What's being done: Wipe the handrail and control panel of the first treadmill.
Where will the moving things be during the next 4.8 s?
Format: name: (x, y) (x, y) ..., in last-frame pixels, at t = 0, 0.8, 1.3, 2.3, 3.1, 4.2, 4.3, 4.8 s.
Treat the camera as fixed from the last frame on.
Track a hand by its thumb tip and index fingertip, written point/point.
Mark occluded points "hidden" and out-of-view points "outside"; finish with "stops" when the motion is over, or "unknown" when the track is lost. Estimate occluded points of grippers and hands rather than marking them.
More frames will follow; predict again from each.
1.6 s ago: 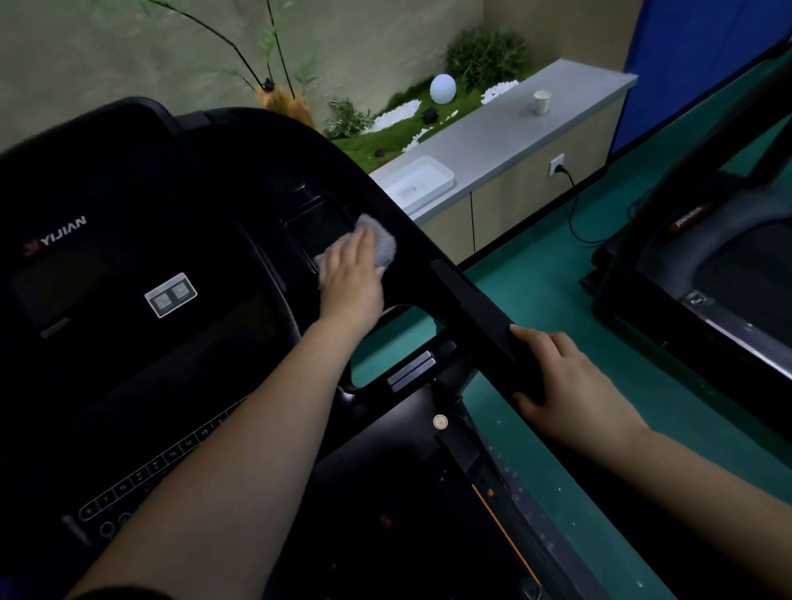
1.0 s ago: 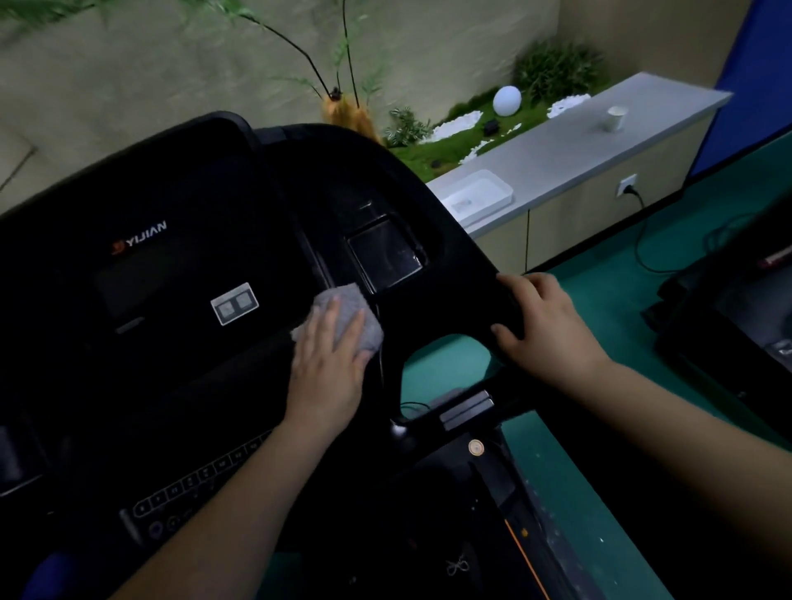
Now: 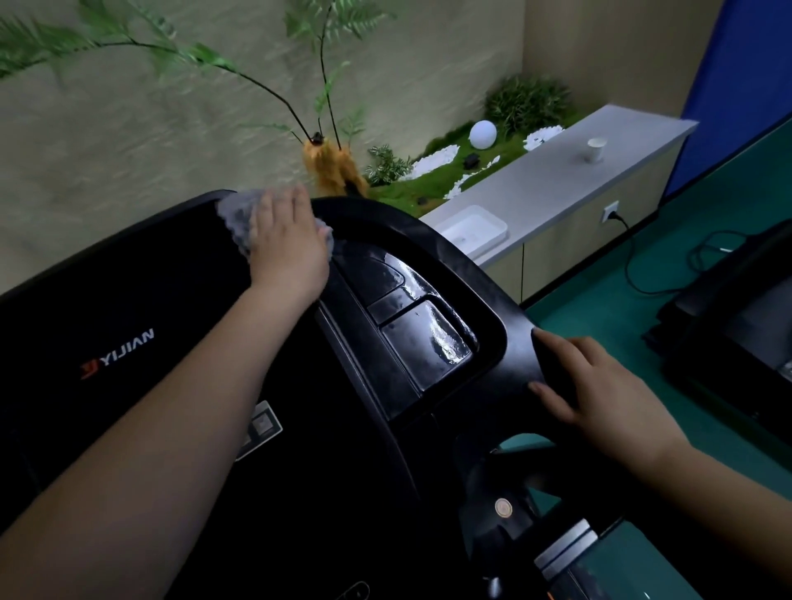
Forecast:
gray cleaning cloth: (264, 220) (362, 207) (533, 355) (440, 435) (355, 250) (467, 341) (469, 341) (466, 350)
left hand: (319, 222)/(292, 183) (412, 235)/(410, 195) (584, 409)/(603, 369) (445, 440)/(453, 376) (364, 255)/(323, 240) (462, 353)/(473, 333) (462, 354)/(475, 339) (457, 348)/(471, 337)
right hand: (529, 387)/(535, 329) (547, 406)/(571, 351) (589, 446)/(614, 406) (578, 427)/(602, 366) (547, 403)/(566, 355) stops

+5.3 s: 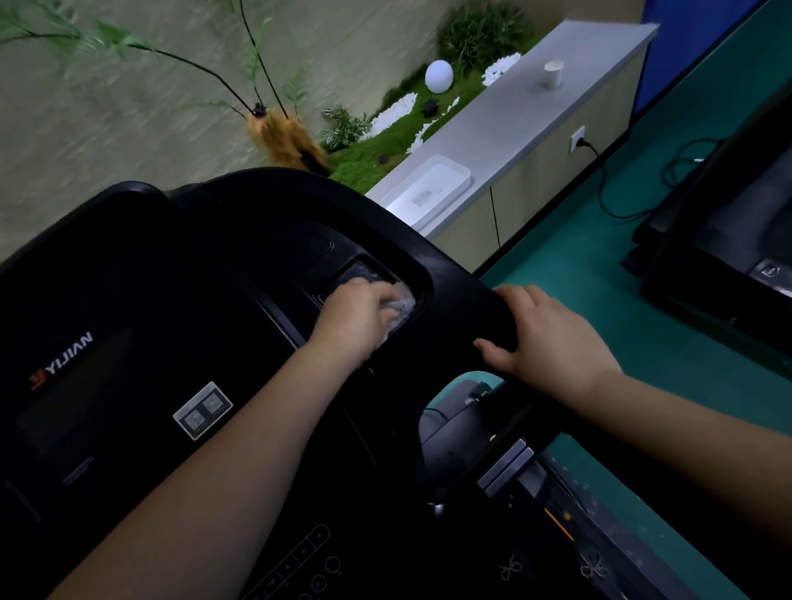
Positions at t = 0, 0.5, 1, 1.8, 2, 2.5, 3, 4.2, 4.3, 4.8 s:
gray cleaning cloth: (396, 304) (403, 302) (366, 346) (299, 300) (352, 369) (260, 254) (332, 346) (373, 474) (368, 454) outside
left hand: (392, 308)/(398, 295) (401, 302)/(411, 291) (363, 345)/(372, 339) (300, 295)/(306, 276) (353, 355)/(367, 344) (257, 267)/(276, 253) (344, 379)/(340, 372) (402, 530)/(411, 484) (401, 504)/(402, 455) outside
right hand: (474, 339)/(494, 292) (474, 338)/(493, 290) (474, 339)/(495, 292) (474, 340)/(493, 291) (474, 341)/(493, 292) (474, 339)/(491, 290) (474, 340)/(494, 293) (481, 339)/(499, 292) (481, 340)/(497, 295) (425, 517)/(435, 469)

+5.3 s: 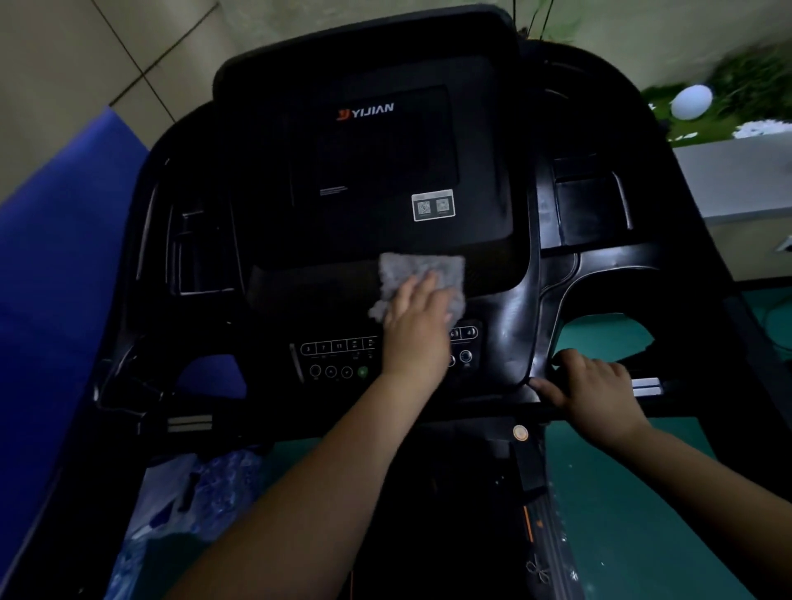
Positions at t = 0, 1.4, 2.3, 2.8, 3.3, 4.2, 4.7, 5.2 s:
gray cleaning cloth: (421, 285) (251, 421) (228, 407) (218, 422) (87, 436) (122, 337) (60, 480) (24, 586)
left hand: (444, 315)/(449, 293) (268, 440)/(270, 424) (243, 403)/(232, 389) (207, 430)/(211, 420) (109, 460)/(65, 430) (134, 345)/(95, 311) (84, 493)/(27, 450) outside/(0, 577)
right hand: (528, 380)/(562, 375) (469, 383)/(463, 340) (319, 328)/(312, 290) (301, 324)/(299, 291) (277, 333)/(277, 298) (268, 331)/(278, 300) stops

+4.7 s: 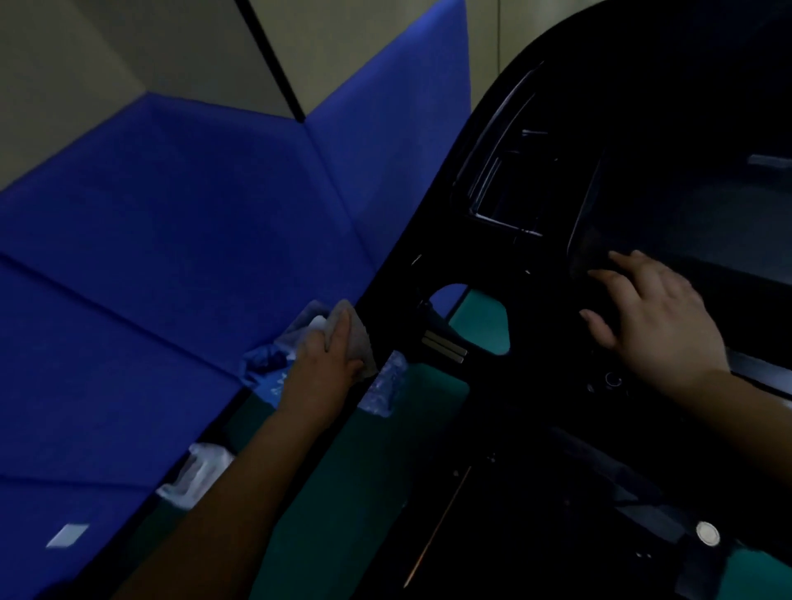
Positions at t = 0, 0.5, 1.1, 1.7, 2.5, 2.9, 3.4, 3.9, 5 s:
gray cleaning cloth: (346, 339) (301, 400) (397, 268) (526, 250) (532, 251) (502, 146) (529, 147) (539, 180) (591, 79)
left hand: (355, 358)/(337, 304) (314, 437)/(292, 384) (406, 291)/(389, 250) (532, 263)/(545, 221) (534, 271)/(549, 230) (509, 164)/(498, 124) (535, 165)/(543, 134) (536, 184)/(544, 176) (580, 108)/(607, 69)

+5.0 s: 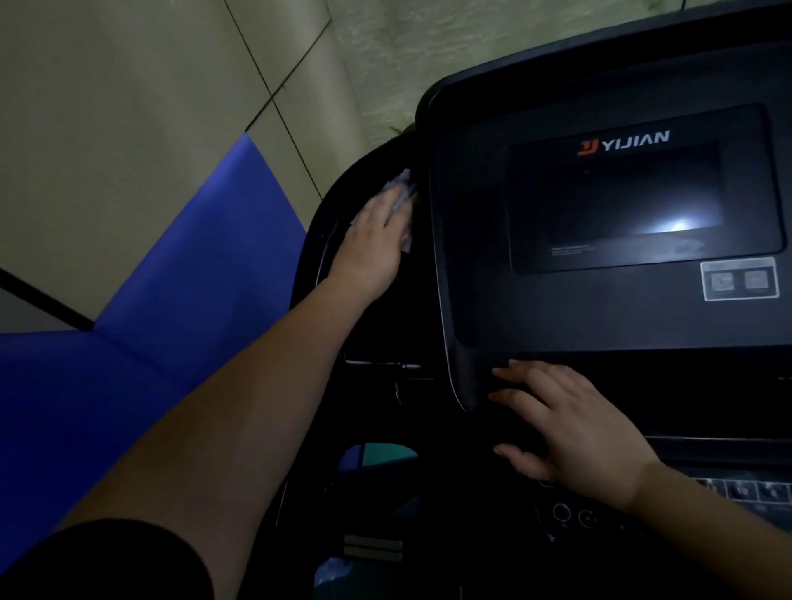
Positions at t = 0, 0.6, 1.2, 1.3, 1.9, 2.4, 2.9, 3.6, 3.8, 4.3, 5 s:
gray cleaning cloth: (395, 208) (333, 222) (324, 228) (308, 281) (348, 332) (405, 362) (394, 363) (393, 361) (373, 355) (395, 360) (257, 462)
left hand: (397, 234)/(404, 197) (338, 246)/(319, 196) (327, 244)/(317, 200) (311, 295)/(307, 261) (335, 362)/(348, 338) (400, 355)/(402, 364) (388, 363)/(397, 358) (391, 362)/(398, 354) (368, 350)/(371, 356) (393, 367)/(401, 371) (245, 491)/(257, 457)

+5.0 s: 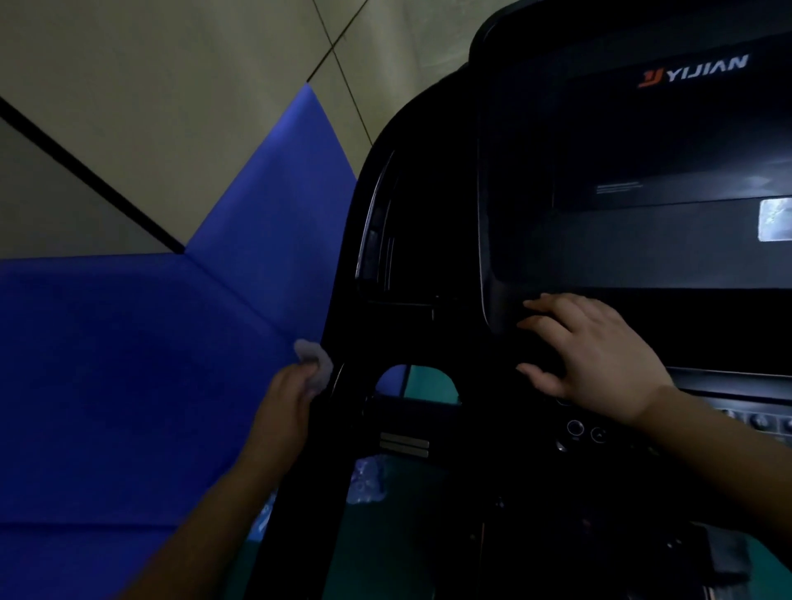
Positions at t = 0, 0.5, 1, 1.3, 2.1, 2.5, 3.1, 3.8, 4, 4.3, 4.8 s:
gray cleaning cloth: (312, 366) (378, 429) (359, 426) (340, 385) (363, 377) (324, 416) (308, 444) (279, 541) (279, 528) (262, 583) outside
left hand: (302, 387)/(312, 363) (401, 453)/(395, 422) (356, 448)/(370, 427) (336, 439)/(347, 413) (351, 436)/(352, 423) (305, 475)/(325, 438) (334, 474)/(354, 436) (321, 550)/(316, 514) (300, 532)/(276, 484) (274, 593)/(254, 534) outside
right hand: (525, 370)/(529, 328) (527, 370)/(529, 326) (525, 369)/(529, 326) (526, 368)/(529, 328) (525, 366)/(528, 325) (527, 368)/(528, 327) (529, 369)/(530, 327) (535, 375)/(530, 331) (561, 421)/(555, 374) (598, 561)/(598, 507) outside

